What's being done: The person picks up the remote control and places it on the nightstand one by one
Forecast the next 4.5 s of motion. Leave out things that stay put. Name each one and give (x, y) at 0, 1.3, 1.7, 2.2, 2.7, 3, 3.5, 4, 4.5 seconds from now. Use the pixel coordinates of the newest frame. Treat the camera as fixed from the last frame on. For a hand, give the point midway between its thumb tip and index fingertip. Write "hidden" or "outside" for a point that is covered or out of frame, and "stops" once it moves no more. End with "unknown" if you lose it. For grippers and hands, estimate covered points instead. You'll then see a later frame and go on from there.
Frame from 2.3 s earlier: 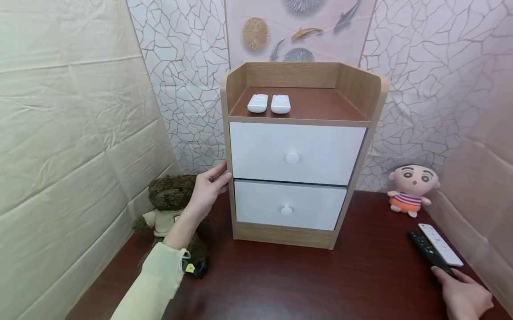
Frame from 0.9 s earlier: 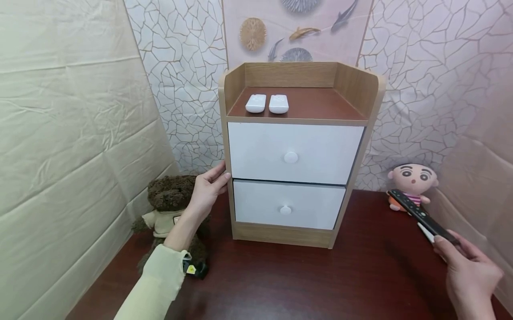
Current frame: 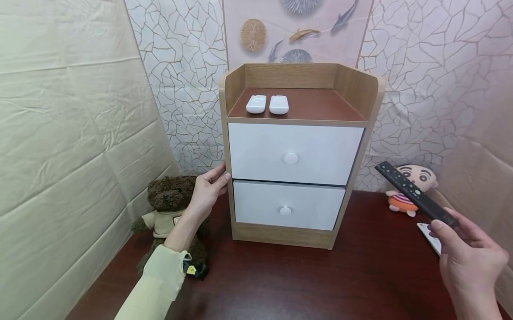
black remote control: (415, 194) (372, 136) (351, 125) (329, 116) (318, 111) (315, 110) (311, 112) (310, 110) (308, 110)
right hand: (439, 213) (397, 153) (375, 138) (348, 127) (335, 121) (330, 119) (321, 116) (315, 113) (331, 115)

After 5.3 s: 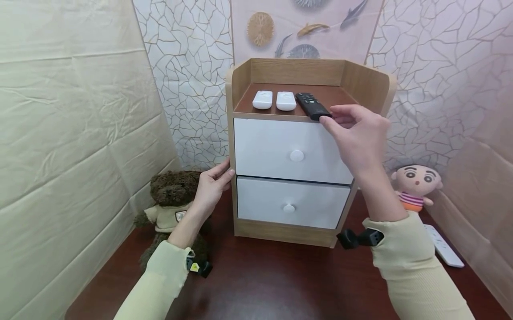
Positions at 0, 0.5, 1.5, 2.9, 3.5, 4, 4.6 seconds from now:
right hand: (330, 111) (325, 107) (320, 106) (436, 207) (451, 238) (453, 244) (463, 257)

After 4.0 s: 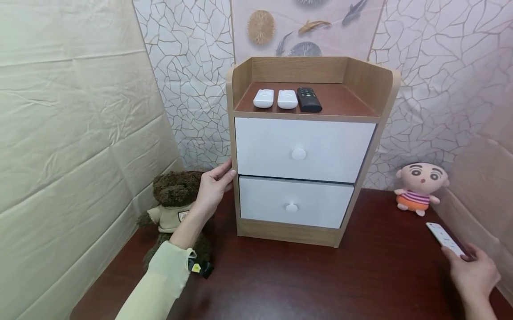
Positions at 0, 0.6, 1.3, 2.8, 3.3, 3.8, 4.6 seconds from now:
long white remote control: (446, 241) (449, 243) (450, 245) (451, 245) (455, 247) (453, 241) hidden
right hand: (459, 243) (471, 256) (468, 260) (462, 260) (464, 250) (469, 243) unknown

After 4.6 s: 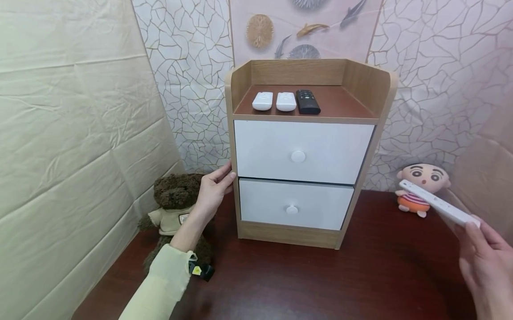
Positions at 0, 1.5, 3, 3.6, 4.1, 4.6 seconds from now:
long white remote control: hidden (416, 161) (359, 117) (352, 108) (347, 107) (342, 106)

